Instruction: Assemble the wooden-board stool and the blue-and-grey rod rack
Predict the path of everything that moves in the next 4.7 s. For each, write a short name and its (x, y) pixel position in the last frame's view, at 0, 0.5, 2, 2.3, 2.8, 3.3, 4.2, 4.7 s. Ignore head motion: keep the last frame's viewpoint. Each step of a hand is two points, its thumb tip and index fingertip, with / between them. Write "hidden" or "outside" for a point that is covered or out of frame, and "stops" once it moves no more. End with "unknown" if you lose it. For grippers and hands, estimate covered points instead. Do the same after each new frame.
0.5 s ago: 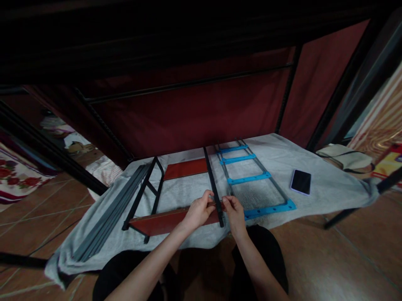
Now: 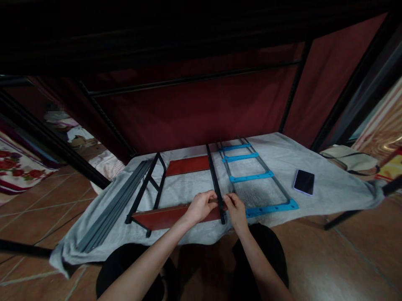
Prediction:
left hand: (217, 205)/(218, 203) (215, 204)/(222, 191) (215, 203)/(219, 203) stops

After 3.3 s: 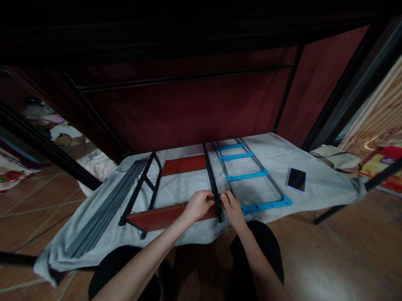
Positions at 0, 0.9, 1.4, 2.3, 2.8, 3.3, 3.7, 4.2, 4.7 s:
left hand: (213, 202)/(216, 201) (212, 202)/(215, 201) (212, 202)/(216, 201) (211, 202)/(214, 200) (212, 203)/(214, 200) (212, 203)/(221, 192) (211, 203)/(220, 191) (215, 206)/(221, 196) (212, 202)/(217, 200)
right hand: (223, 196)/(221, 201) (222, 197)/(221, 203) (221, 196)/(220, 201) (220, 198)/(218, 200) (221, 196)/(220, 204) (222, 200)/(217, 200) (220, 197)/(220, 202) (222, 196)/(220, 201) (224, 214)/(220, 213)

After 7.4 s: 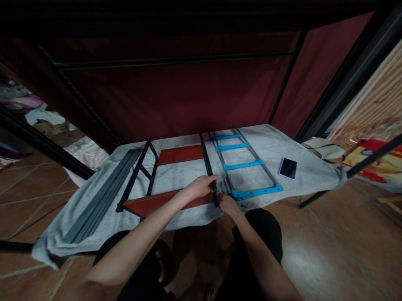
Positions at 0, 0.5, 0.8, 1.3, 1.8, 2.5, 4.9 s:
left hand: (211, 190)/(216, 188) (211, 191)/(215, 188) (210, 190)/(215, 188) (211, 190)/(216, 188) (211, 190)/(216, 189) (212, 193)/(215, 190) (203, 206)/(206, 189)

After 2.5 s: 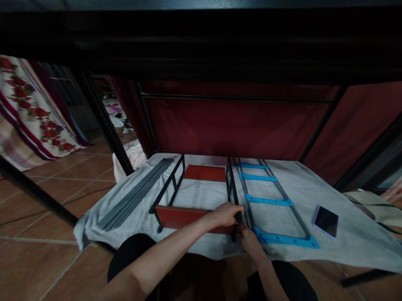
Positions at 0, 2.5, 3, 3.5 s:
left hand: (237, 222)/(241, 219) (228, 233)/(234, 216) (139, 204)/(144, 200) (151, 194)/(153, 191)
right hand: (240, 235)/(233, 231) (239, 235)/(235, 233) (238, 235)/(234, 235) (243, 199)/(243, 198)

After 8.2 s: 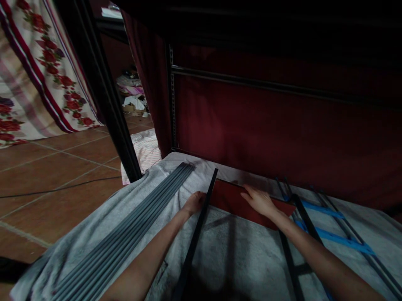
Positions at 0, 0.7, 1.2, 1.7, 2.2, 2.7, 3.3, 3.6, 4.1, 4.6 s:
black metal stool with red-brown wooden boards: (242, 251) (236, 257) (233, 254) (241, 256) (242, 274) (245, 272) (242, 257) (241, 249) stops
small dark screw: hidden hidden hidden (170, 196) (155, 218) (165, 244) (193, 191) (205, 185) (206, 180) (209, 181)
left hand: (205, 201)/(208, 200) (203, 208)/(206, 200) (202, 208)/(210, 201) (173, 203)/(180, 200) (153, 227)/(159, 229) (156, 267)/(157, 263) (195, 190)/(193, 192) (205, 185)/(205, 187) (205, 183)/(208, 186) (206, 183)/(210, 186)
right hand: (243, 193)/(241, 188) (241, 197)/(242, 190) (224, 191)/(221, 183) (220, 190)/(210, 179) (220, 191)/(210, 179) (220, 190)/(211, 179) (217, 188)/(213, 173) (217, 186)/(218, 176) (216, 187)/(216, 185) (216, 187)/(216, 187)

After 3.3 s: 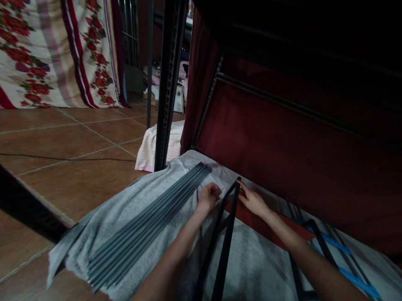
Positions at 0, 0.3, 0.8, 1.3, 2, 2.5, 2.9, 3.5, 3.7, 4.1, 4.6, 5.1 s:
black metal stool with red-brown wooden boards: (261, 268) (259, 260) (259, 261) (261, 260) (264, 260) (262, 258) (264, 257) (266, 258) stops
small dark screw: (219, 193) (229, 189) (232, 185) (234, 187) (234, 187) (237, 188) (237, 188) (236, 190) hidden hidden hidden hidden
left hand: (221, 192)/(219, 193) (229, 190)/(229, 191) (231, 187)/(233, 191) (231, 187)/(234, 191) (235, 187)/(235, 188) (236, 189)/(237, 190) (239, 188)/(239, 187) (241, 187)/(236, 190) stops
right hand: (239, 195)/(238, 180) (239, 193)/(240, 184) (239, 194)/(237, 192) (239, 194)/(238, 194) (240, 194)/(236, 190) (240, 193)/(236, 191) (240, 194)/(236, 183) stops

